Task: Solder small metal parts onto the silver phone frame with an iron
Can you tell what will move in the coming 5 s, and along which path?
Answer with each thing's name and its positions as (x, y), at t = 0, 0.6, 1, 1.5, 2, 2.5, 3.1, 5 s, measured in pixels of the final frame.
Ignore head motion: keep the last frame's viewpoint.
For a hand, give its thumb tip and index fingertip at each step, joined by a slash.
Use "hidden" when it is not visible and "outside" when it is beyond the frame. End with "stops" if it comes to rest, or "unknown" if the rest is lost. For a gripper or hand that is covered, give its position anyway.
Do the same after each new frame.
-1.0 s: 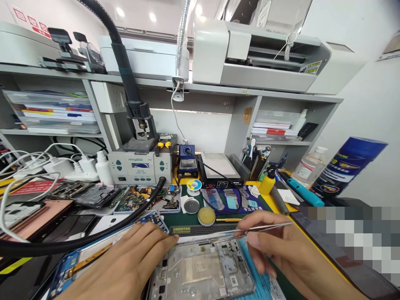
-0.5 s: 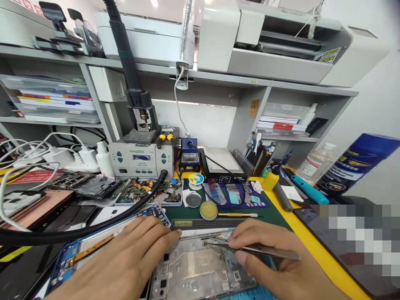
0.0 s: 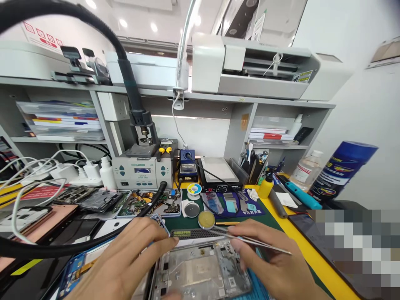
metal tweezers: (253, 242) outside (183, 242) (144, 196) (143, 194) (137, 196) (179, 196) (182, 218)
black-handled soldering iron: hidden hidden hidden (196, 162) (199, 150) (241, 161) (248, 209) (249, 229)
right hand: (232, 238)/(226, 237) (234, 291)/outside (223, 259)/(221, 258) (184, 166)/(188, 161) (187, 151)/(191, 147) (253, 157)/(247, 157) (242, 197)/(252, 210) (234, 223)/(243, 229)

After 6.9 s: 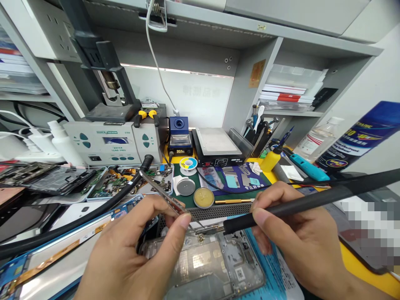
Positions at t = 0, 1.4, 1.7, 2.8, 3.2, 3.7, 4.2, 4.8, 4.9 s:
right hand: (246, 205)/(257, 217) (239, 209)/(252, 222) (240, 208)/(252, 221) (241, 210)/(252, 222) (242, 210)/(251, 221) (241, 210)/(253, 221) (240, 210)/(252, 221) (237, 209)/(254, 221) (236, 210)/(253, 221)

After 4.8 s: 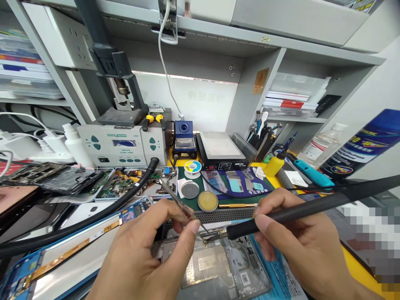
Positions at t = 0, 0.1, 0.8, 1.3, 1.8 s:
metal tweezers: (183, 208) (183, 208) (178, 213) (160, 231) (158, 231)
black-handled soldering iron: (270, 221) (270, 221) (280, 216) (283, 209) (280, 212)
left hand: (188, 216)/(188, 221) (189, 216)/(188, 221) (192, 218)/(190, 224) (181, 233)/(191, 238) (172, 238)/(177, 231)
right hand: (243, 213)/(259, 225) (242, 213)/(259, 225) (246, 213)/(267, 220) (251, 211)/(271, 217) (248, 213)/(268, 218)

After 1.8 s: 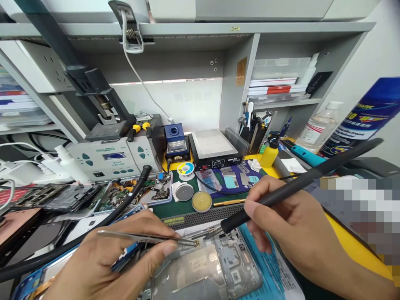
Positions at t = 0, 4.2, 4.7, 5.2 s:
metal tweezers: (147, 238) (138, 232) (137, 227) (127, 223)
black-handled soldering iron: (262, 206) hidden (232, 221) (241, 202)
left hand: (162, 243)/(167, 236) (151, 237)/(155, 250) (151, 235)/(154, 248) (150, 229)/(156, 236)

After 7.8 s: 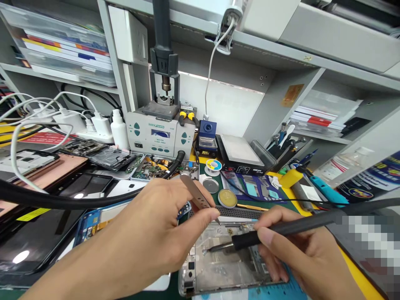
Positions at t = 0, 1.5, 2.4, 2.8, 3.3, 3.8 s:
metal tweezers: (200, 198) (196, 199) (196, 199) (195, 202) (197, 210) (186, 200)
black-handled soldering iron: (272, 232) (275, 238) (291, 228) (301, 221) (292, 223) (293, 216)
left hand: (215, 205)/(214, 220) (214, 206)/(216, 218) (213, 207)/(216, 219) (208, 209)/(211, 224) (211, 215)/(217, 230) (193, 208)/(202, 217)
right hand: (241, 235)/(258, 235) (245, 232)/(256, 239) (264, 227)/(278, 232) (276, 212)/(284, 221) (272, 210)/(271, 224) (275, 201)/(276, 219)

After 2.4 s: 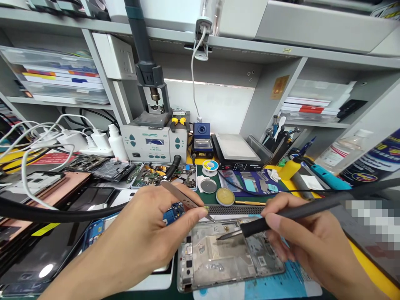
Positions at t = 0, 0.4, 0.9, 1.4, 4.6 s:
metal tweezers: (186, 201) (187, 203) (189, 211) (177, 203) (199, 202)
black-handled soldering iron: (278, 219) (290, 212) (285, 214) (285, 208) hidden
left hand: (203, 206)/(206, 218) (199, 209)/(203, 223) (202, 215)/(208, 228) (186, 209)/(194, 217) (217, 205)/(215, 224)
right hand: (252, 221)/(267, 225) (265, 206)/(275, 213) (264, 204)/(266, 218) (265, 195)/(270, 212) unknown

